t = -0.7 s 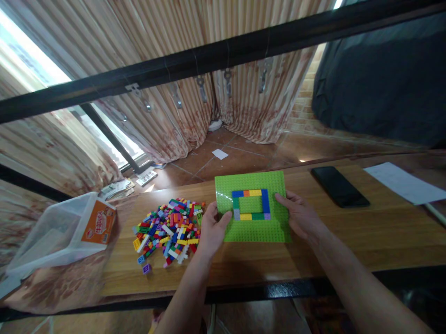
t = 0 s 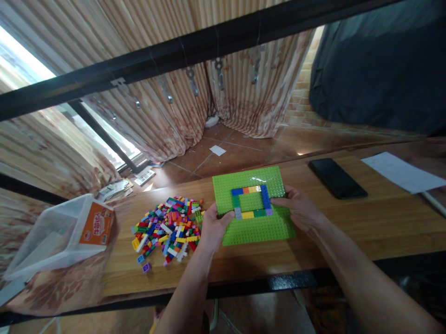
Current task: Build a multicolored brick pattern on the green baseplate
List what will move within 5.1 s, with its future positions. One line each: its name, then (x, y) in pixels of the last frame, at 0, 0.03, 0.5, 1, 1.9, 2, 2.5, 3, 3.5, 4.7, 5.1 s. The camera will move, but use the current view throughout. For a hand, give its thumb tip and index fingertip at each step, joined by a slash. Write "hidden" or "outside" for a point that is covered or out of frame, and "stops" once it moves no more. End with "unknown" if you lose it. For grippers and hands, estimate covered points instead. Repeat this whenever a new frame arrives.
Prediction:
green baseplate with brick rectangle: (253, 205) (253, 205) (254, 208) (256, 224) (250, 229) stops
lime green brick: (200, 219) (200, 219) (200, 219) (200, 219) (200, 219) (200, 219) (212, 217) (224, 215) (238, 212) (239, 219) (241, 218)
left hand: (238, 214)/(233, 205) (238, 214)/(233, 205) (238, 216)/(235, 209) (235, 228)/(227, 237) (191, 203)/(195, 208) (193, 209)/(195, 214) (197, 227)/(202, 221) (206, 222)/(209, 220) (237, 218)/(241, 210) (235, 218)/(237, 207) (232, 219)/(236, 208)
right hand: (269, 200)/(268, 191) (269, 200)/(267, 191) (268, 203)/(268, 194) (270, 216)/(268, 206) (248, 223)/(246, 210) (249, 223)/(247, 210) (249, 220)/(247, 210) (249, 220)/(246, 210) (247, 216)/(243, 209) (246, 218)/(250, 217) (241, 222)/(247, 219)

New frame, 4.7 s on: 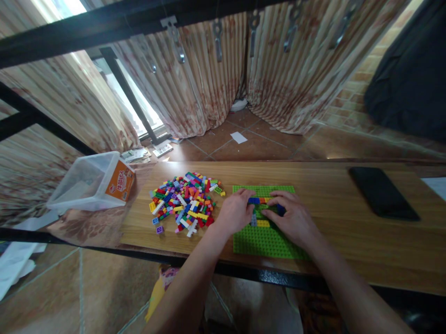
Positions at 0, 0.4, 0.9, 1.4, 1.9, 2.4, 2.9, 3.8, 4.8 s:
left hand: (251, 206)/(255, 196) (248, 206)/(255, 196) (249, 206)/(256, 197) (251, 205)/(255, 197) (256, 204)/(253, 194) (255, 206)/(253, 195) (245, 194)/(249, 191) (251, 200)/(253, 195) (252, 201)/(254, 200)

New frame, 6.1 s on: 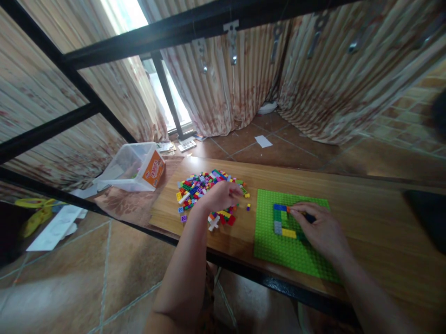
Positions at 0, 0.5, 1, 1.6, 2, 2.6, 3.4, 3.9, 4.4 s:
red brick: (231, 221) (233, 219) (261, 213) (292, 214) (295, 216) (290, 214) stops
left hand: (235, 202)/(244, 198) (228, 222)/(240, 223) (261, 215)/(269, 213) (293, 218)/(303, 208) (298, 221)/(292, 215) (289, 216)/(289, 208) (284, 209)/(285, 201) (285, 209)/(284, 201) (284, 210)/(286, 205)
right hand: (292, 211)/(288, 213) (291, 209)/(288, 213) (296, 207)/(291, 210) (303, 207)/(298, 209) (302, 214)/(296, 213) (298, 216)/(295, 211) (299, 211)/(295, 208) stops

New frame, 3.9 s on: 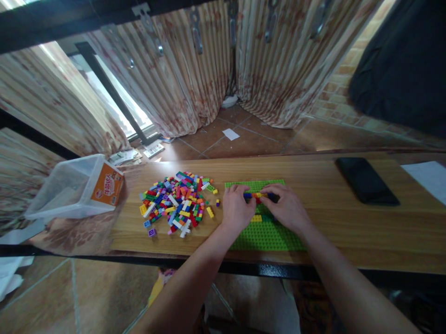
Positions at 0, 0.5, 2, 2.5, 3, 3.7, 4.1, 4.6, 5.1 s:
magenta brick: hidden hidden hidden hidden hidden (254, 195) (257, 195) (263, 198) hidden
left hand: (251, 198)/(249, 191) (250, 199)/(251, 194) (238, 189)/(241, 186) (185, 194)/(185, 187) (189, 191)/(190, 188) (253, 195)/(253, 192) (259, 199)/(254, 198) stops
right hand: (261, 196)/(259, 195) (261, 197)/(260, 194) (261, 196)/(263, 196) (261, 196)/(261, 197) (270, 189)/(268, 190) (255, 201)/(252, 197) (255, 200)/(254, 197) (262, 195)/(261, 196) (256, 195)/(256, 202)

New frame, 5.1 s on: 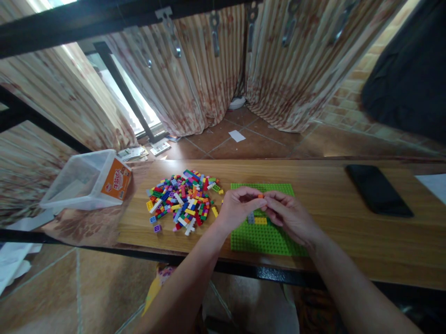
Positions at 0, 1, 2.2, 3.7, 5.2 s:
orange brick: (261, 197) (263, 200) (270, 202) stops
left hand: (270, 201)/(264, 199) (264, 200)/(259, 198) (253, 200)/(254, 200) (252, 201)/(255, 200) (270, 215)/(271, 207)
right hand: (263, 198)/(263, 204) (264, 204)/(263, 199) (271, 204)/(268, 202) (272, 205)/(269, 202) (274, 200)/(273, 198)

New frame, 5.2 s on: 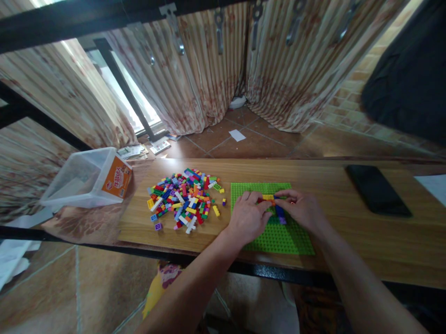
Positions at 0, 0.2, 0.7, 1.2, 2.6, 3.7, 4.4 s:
left hand: (270, 214)/(271, 206) (271, 215)/(271, 207) (271, 212)/(269, 209) (253, 199)/(256, 199) (213, 191)/(220, 186) (249, 198)/(252, 197) (246, 197)/(249, 197)
right hand: (275, 199)/(273, 198) (275, 199)/(274, 197) (276, 199)/(273, 197) (278, 194)/(276, 191) (224, 223)/(219, 214) (278, 205)/(274, 197) (277, 206)/(274, 198)

